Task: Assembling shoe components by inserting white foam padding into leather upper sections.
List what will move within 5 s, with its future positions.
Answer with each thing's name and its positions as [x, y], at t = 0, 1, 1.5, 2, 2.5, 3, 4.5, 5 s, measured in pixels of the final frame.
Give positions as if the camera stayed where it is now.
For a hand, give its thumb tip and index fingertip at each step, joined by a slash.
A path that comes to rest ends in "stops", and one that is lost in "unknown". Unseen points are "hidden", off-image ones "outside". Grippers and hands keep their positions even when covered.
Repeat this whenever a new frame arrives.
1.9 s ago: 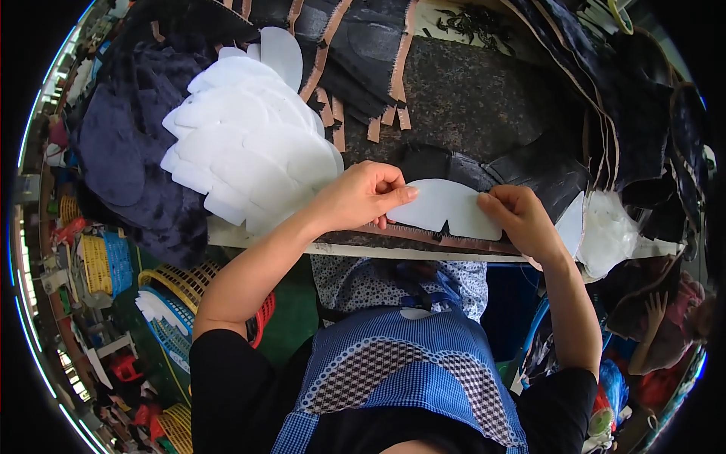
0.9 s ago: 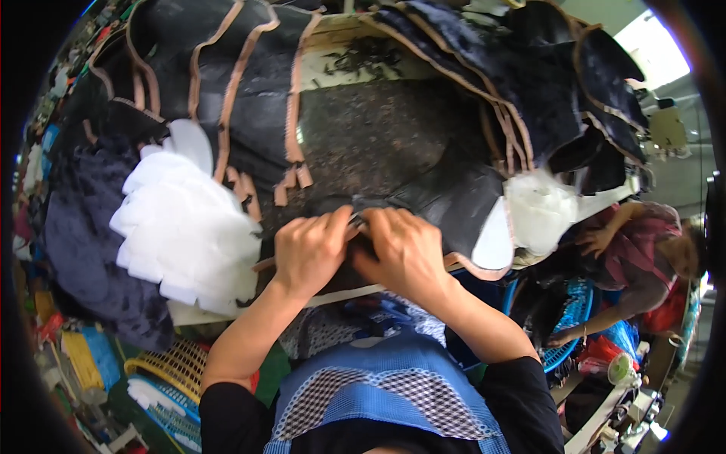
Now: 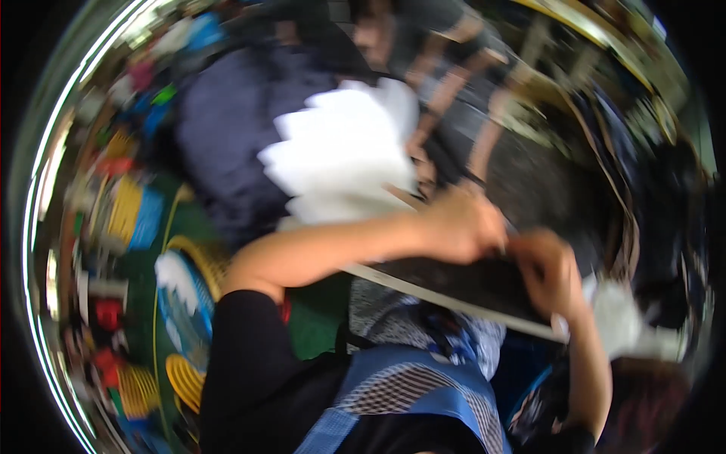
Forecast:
black leather upper with tan trim: [499, 267] [501, 303] [449, 245] stops
dark navy fur lining: hidden [204, 130] [154, 181] [261, 325] [343, 294] [315, 281] [533, 374] [532, 280]
left hand: [488, 256]/[485, 247] [199, 142]/[200, 135] [185, 198]/[180, 193] [243, 325]/[252, 296] [305, 295]/[301, 268] [235, 258]/[244, 264] [502, 363]/[520, 359] [489, 211]/[461, 207]
right hand: [526, 262]/[516, 250] [440, 222]/[424, 207] [197, 104]/[204, 92] [255, 23]/[265, 0] [378, 256]/[393, 236] [325, 252]/[343, 258] [532, 393]/[563, 362] [551, 254]/[557, 255]

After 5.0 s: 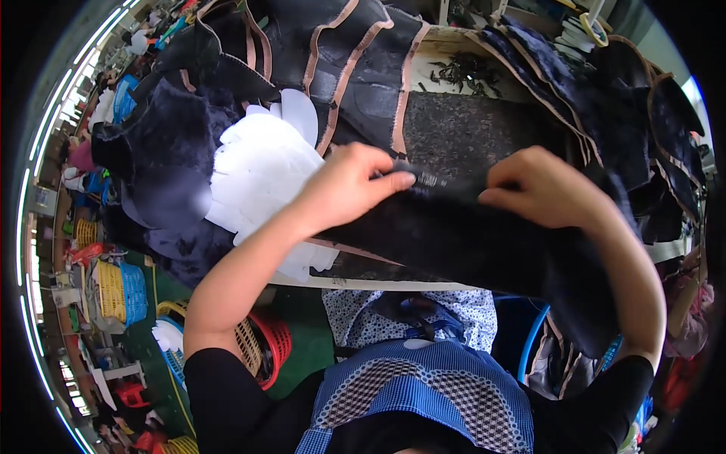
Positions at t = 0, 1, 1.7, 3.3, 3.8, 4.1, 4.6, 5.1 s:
black leather upper with tan trim: [380, 258] [380, 258] [453, 220] [499, 123] [438, 189] [473, 222] [453, 273] [449, 275]
dark navy fur lining: [476, 236] [445, 236] [430, 244] [498, 174] [512, 205] [465, 254] [445, 261] [454, 260]
left hand: [405, 185]/[377, 191] [397, 204]/[384, 209] [397, 226]/[388, 224] [476, 145]/[468, 112] [399, 111]/[440, 138] [396, 220]/[395, 197] [422, 230]/[413, 219] [410, 237]/[433, 232]
right hand: [487, 204]/[497, 202] [464, 217]/[472, 216] [433, 223]/[432, 211] [535, 167]/[549, 171] [444, 239]/[454, 238] [397, 309]/[406, 271] [481, 246]/[490, 234] [485, 223]/[499, 221]

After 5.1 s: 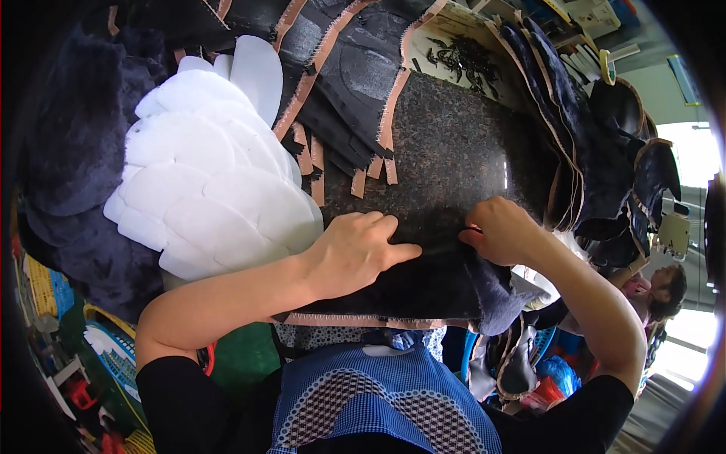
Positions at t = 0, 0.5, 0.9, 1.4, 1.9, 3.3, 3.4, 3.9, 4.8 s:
black leather upper with tan trim: [431, 301] [439, 311] [443, 316] [456, 309] [465, 305] [470, 306] [462, 303] [436, 275] [452, 228]
dark navy fur lining: [431, 278] [460, 287] [463, 285] [471, 284] [479, 290] [490, 296] [488, 286] [473, 234] [469, 223]
left hand: [385, 250]/[414, 247] [423, 273]/[441, 253] [434, 267]/[459, 236] [498, 250]/[503, 231] [515, 257]/[523, 243] [525, 268]/[522, 255] [519, 238]/[509, 230] [480, 265]/[509, 218] [460, 313]/[499, 285]
right hand: [465, 239]/[478, 236] [485, 240]/[500, 225] [491, 228]/[497, 222] [523, 251]/[529, 242] [529, 273]/[541, 269] [541, 262]/[546, 254] [555, 246]/[565, 226] [516, 251]/[528, 244] [507, 198]/[525, 201]

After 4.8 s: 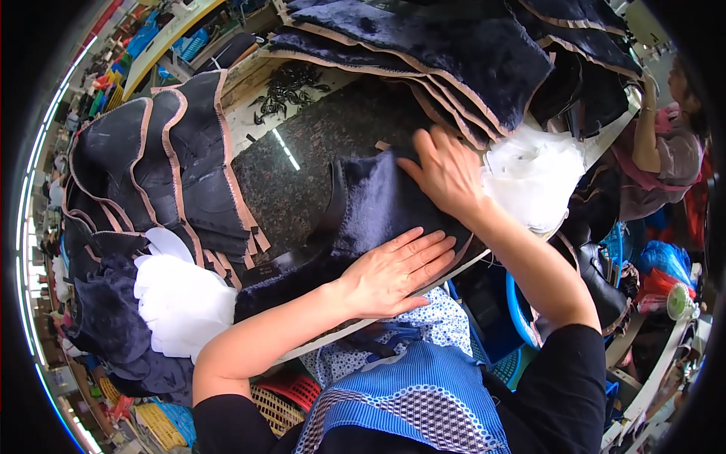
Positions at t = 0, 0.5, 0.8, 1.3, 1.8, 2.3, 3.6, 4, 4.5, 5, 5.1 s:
black leather upper with tan trim: [352, 238] [333, 234] [355, 165] [247, 210] [213, 265] [285, 250] [160, 111] [411, 43] [423, 54] stops
dark navy fur lining: [369, 221] [358, 205] [361, 150] [305, 58] [213, 127] [243, 166] [223, 100] [424, 29] [443, 42] stops
left hand: [425, 304]/[451, 254] [380, 277]/[381, 226] [333, 216]/[329, 170] [205, 208]/[170, 146] [149, 160]/[147, 193] [247, 244]/[216, 217] [140, 113]/[138, 107] [403, 70]/[426, 41] [366, 92]/[372, 50] [103, 195]/[73, 214] [98, 211]/[81, 219]
right hand: [403, 164]/[422, 150] [456, 123]/[448, 145] [474, 128]/[455, 132] [289, 142]/[288, 113] [234, 186]/[347, 175] [272, 200]/[373, 186] [392, 178]/[391, 185] [375, 229]/[382, 226] [338, 439]/[334, 419] [329, 398]/[294, 373] [354, 302]/[337, 284]

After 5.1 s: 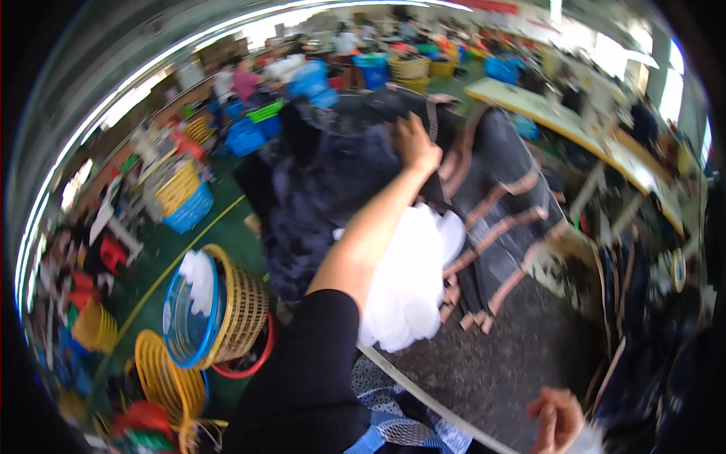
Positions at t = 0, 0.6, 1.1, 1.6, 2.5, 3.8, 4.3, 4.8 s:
black leather upper with tan trim: [391, 113] [603, 265] [515, 378] [501, 392] [501, 392] [497, 378] [534, 378] [534, 378]
white half-moon foam pad: hidden hidden hidden hidden outside [572, 452] [611, 446] [540, 425]
left hand: [418, 131]/[403, 110] [512, 296]/[545, 291] [445, 351]/[471, 368] [539, 349]/[546, 346] [561, 344]/[580, 335] outside [576, 453]/[589, 427] [523, 422]/[510, 415]
right hand: [542, 413]/[538, 399] [487, 419]/[482, 410] [476, 428]/[487, 427] [551, 398]/[566, 389] outside outside outside [526, 439]/[515, 447]

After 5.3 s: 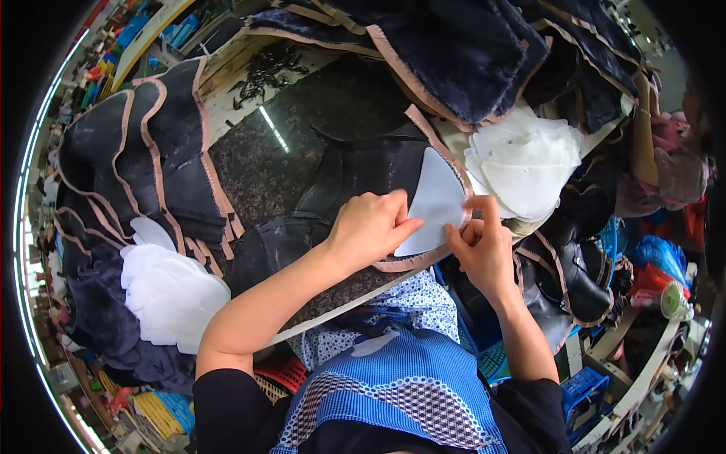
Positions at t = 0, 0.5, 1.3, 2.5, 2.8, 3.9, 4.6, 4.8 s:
black leather upper with tan trim: [340, 191] [355, 204] [406, 167] [406, 167] [406, 167] [406, 167] [406, 167] [417, 161]
white half-moon foam pad: [437, 204] [392, 230] stops
white notched foam pad: hidden hidden [174, 306] [160, 292] [146, 297] [312, 273] [306, 283] [303, 271]
left hand: [419, 222]/[396, 220] [325, 305]/[300, 277] [230, 347]/[209, 358] [229, 338]/[216, 331] [234, 335]/[222, 328] [278, 276]/[282, 289] [317, 314]/[289, 277] [315, 300]/[291, 265]
right hand: [448, 231]/[455, 209] [373, 231]/[365, 227] [232, 277]/[222, 277] [166, 268]/[165, 269] [144, 273]/[139, 273] [326, 245]/[352, 256] [331, 297]/[297, 273] [322, 284]/[299, 264]

